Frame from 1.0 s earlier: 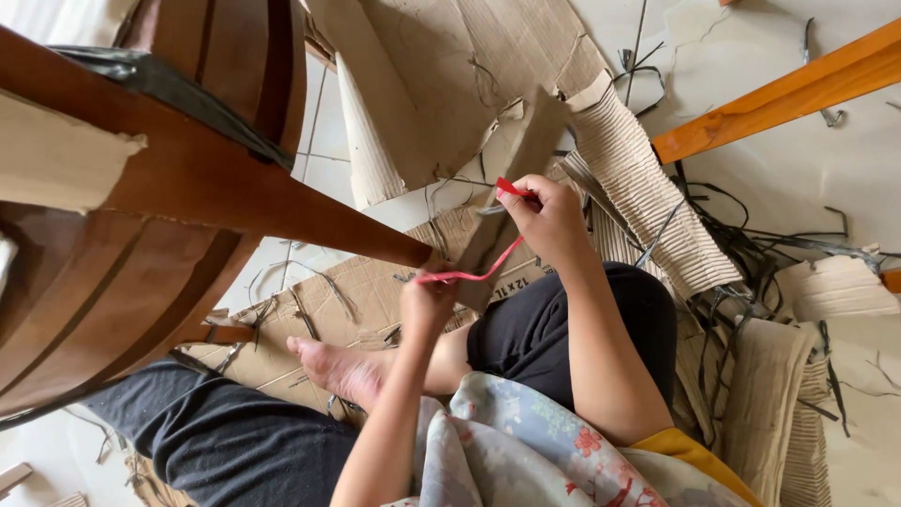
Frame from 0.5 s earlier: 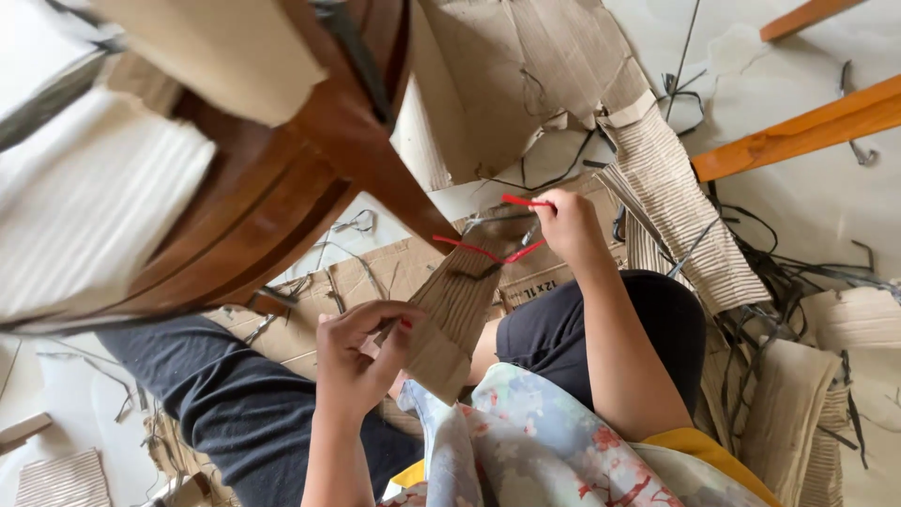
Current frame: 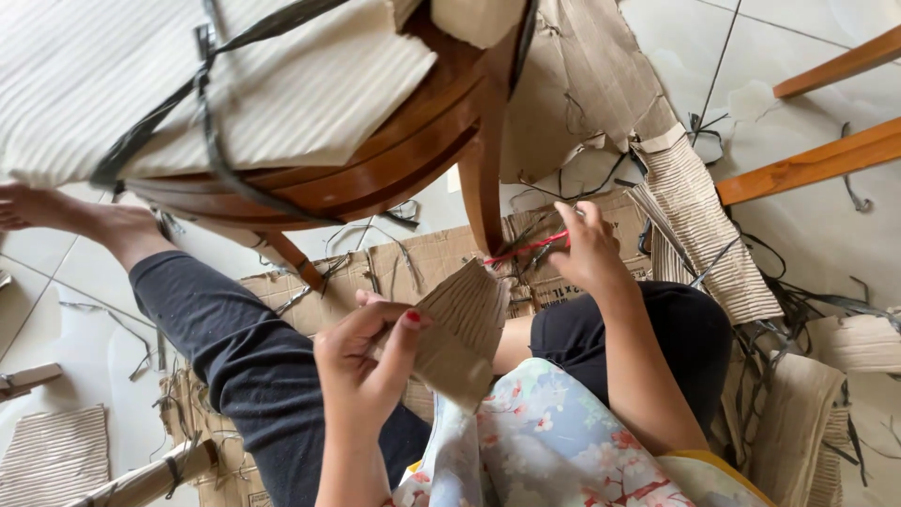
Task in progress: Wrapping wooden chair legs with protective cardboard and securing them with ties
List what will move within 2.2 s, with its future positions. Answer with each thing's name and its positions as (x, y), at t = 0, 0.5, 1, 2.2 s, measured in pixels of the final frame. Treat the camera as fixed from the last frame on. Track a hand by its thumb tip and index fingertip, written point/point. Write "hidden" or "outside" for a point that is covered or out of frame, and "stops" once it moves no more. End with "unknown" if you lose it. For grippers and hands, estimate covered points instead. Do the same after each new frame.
small corrugated cardboard piece: (458, 331) (464, 249) (524, 211) (491, 199)
red plastic tie: (528, 248) (508, 264) (508, 264) (532, 267)
left hand: (416, 315)/(428, 325) (398, 267)/(426, 268) (478, 307)/(466, 279) (510, 317)/(518, 303)
right hand: (558, 259)/(559, 205) (502, 261)/(491, 253) (512, 213)/(516, 218) (496, 211)/(508, 167)

